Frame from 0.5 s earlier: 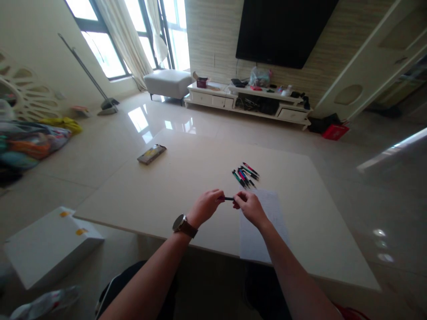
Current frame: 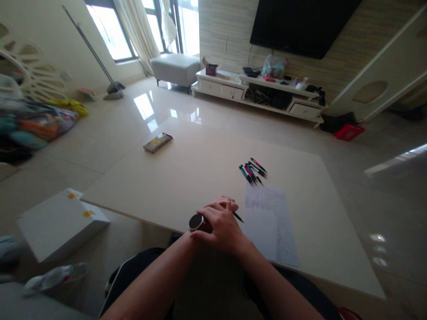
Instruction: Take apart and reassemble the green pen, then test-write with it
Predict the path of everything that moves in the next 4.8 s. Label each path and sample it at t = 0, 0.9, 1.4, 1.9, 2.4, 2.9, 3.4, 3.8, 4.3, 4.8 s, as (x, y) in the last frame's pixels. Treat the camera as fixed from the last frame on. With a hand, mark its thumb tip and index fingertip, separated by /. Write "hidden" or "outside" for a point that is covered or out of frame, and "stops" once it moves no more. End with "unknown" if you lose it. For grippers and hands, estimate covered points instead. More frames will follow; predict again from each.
black and purple pen barrel: (237, 216) (233, 203) (232, 195) (231, 195) (233, 193) (234, 194) (241, 188) (250, 185) (246, 188) (234, 199)
purple pen tip section: hidden hidden hidden hidden hidden hidden hidden (224, 192) (215, 201) (213, 203)
thin pen refill: hidden hidden hidden hidden hidden hidden hidden (232, 189) (233, 197) (227, 208)
left hand: (247, 210)/(244, 204) (227, 199)/(228, 204) (226, 194)/(228, 197) (226, 193)/(228, 196) (227, 193)/(230, 195) (228, 194)/(231, 195) (232, 193)/(231, 194) (227, 195)/(226, 195) (214, 203)/(214, 203) (211, 204)/(211, 203)
right hand: (193, 232)/(196, 213) (239, 194)/(237, 201) (234, 199)/(236, 203) (235, 194)/(238, 196) (237, 193)/(239, 194) (237, 191)/(239, 194) (236, 189)/(235, 188) (248, 182)/(250, 183) (240, 188)/(241, 189) (230, 199)/(232, 200)

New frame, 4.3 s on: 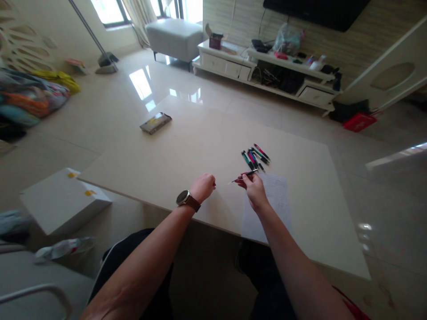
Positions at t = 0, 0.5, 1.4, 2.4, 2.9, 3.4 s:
black and purple pen barrel: (248, 174) (235, 184) (241, 175) (231, 177) (229, 173) (229, 173)
purple pen tip section: (215, 186) (213, 188) (211, 178) hidden hidden hidden
thin pen refill: (235, 181) (228, 193) (218, 202) (216, 194) stops
left hand: (214, 188)/(214, 188) (211, 189)/(211, 187) (223, 198)/(217, 195) (228, 181)/(229, 182) (225, 172)/(223, 178) (225, 172)/(221, 181)
right hand: (241, 174)/(243, 175) (230, 184)/(233, 185) (233, 175)/(235, 175) (232, 173)/(235, 182) (234, 171)/(236, 183) (236, 172)/(238, 173)

